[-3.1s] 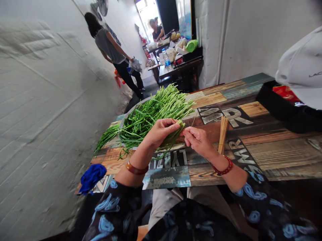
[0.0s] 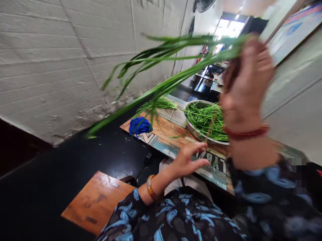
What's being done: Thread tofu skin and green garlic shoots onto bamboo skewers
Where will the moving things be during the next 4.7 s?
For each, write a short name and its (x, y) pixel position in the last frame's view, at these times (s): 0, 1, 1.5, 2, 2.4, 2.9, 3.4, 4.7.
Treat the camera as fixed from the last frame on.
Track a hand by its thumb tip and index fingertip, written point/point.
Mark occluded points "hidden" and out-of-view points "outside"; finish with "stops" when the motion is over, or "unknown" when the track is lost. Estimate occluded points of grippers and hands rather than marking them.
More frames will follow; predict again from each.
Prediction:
bamboo skewer of green garlic shoots: (194, 57) (165, 92) (165, 102) (166, 103) (166, 104) (165, 105) (166, 104) (192, 63)
left hand: (208, 164)/(207, 144) (175, 90)/(174, 92) (173, 103)/(172, 104) (174, 103)/(172, 106) (173, 106)/(172, 107) (173, 106)/(172, 108) (173, 106)/(172, 107) (199, 55)/(200, 65)
right hand: (235, 63)/(216, 63) (174, 105)/(171, 108) (175, 112)/(173, 113) (173, 112)/(172, 113) (173, 112)/(171, 113) (173, 113)/(171, 114) (173, 113)/(171, 114) (206, 76)/(204, 79)

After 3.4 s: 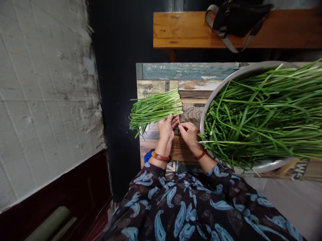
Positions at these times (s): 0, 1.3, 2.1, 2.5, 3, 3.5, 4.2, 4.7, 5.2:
bamboo skewer of green garlic shoots: (160, 113) outside (301, 183) (278, 172) (284, 183) (284, 191) (273, 180) (295, 180) (263, 180)
right hand: (180, 126)/(178, 127) outside outside (298, 175)/(291, 175) (294, 182)/(284, 177) (295, 184)/(285, 180) (289, 179)/(280, 174) (293, 182)/(282, 175) (290, 184)/(280, 177)

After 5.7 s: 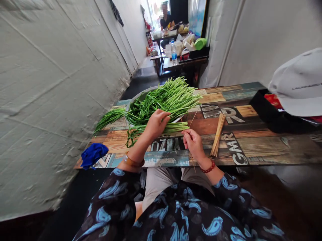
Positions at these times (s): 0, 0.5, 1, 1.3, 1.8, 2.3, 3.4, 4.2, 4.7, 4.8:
bamboo skewer of green garlic shoots: (171, 128) (173, 126) (174, 125) (175, 121) (176, 123) (177, 121) (175, 123) stops
left hand: (170, 119)/(172, 115) (178, 110)/(179, 110) (179, 106)/(180, 107) (181, 108)/(182, 109) (181, 107)/(181, 110) (186, 107)/(185, 109) (183, 108)/(182, 111) stops
right hand: (184, 132)/(182, 134) (187, 126)/(186, 132) (188, 125)/(187, 130) (189, 120)/(188, 125) (188, 120)/(188, 125) (189, 121)/(188, 127) stops

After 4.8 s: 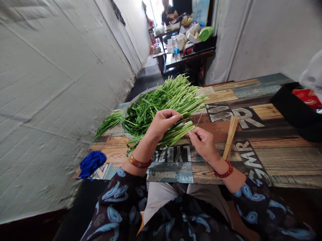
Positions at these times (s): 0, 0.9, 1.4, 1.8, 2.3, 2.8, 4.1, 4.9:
left hand: (183, 117)/(180, 121) (185, 123)/(183, 125) (188, 122)/(184, 126) (192, 124)/(188, 127) (186, 116)/(185, 119) (187, 110)/(186, 112) (186, 114)/(184, 119) (185, 116)/(183, 120)

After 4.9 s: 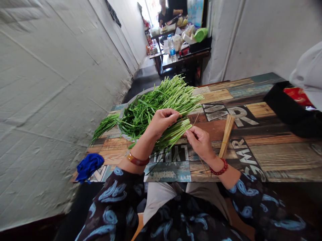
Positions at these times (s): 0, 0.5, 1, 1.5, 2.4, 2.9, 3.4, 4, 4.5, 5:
left hand: (181, 116)/(180, 120) (181, 115)/(178, 119) (181, 115)/(179, 119) (182, 116)/(178, 121) (178, 116)/(178, 120) (178, 118)/(179, 122) (185, 122)/(184, 126) (186, 120)/(185, 123) (175, 116)/(175, 116) (171, 118)/(172, 119)

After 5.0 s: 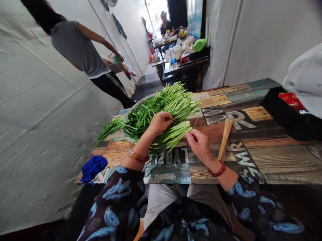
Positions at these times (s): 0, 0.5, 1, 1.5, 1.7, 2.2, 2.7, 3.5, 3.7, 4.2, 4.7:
left hand: (172, 122)/(172, 122) (174, 112)/(173, 112) (179, 117)/(180, 121) (179, 119)/(179, 121) (179, 119)/(179, 122) (179, 120)/(178, 122) (179, 119)/(177, 122) (179, 120)/(177, 123) (179, 121)/(176, 124) (180, 124)/(177, 126) (183, 126)/(181, 129)

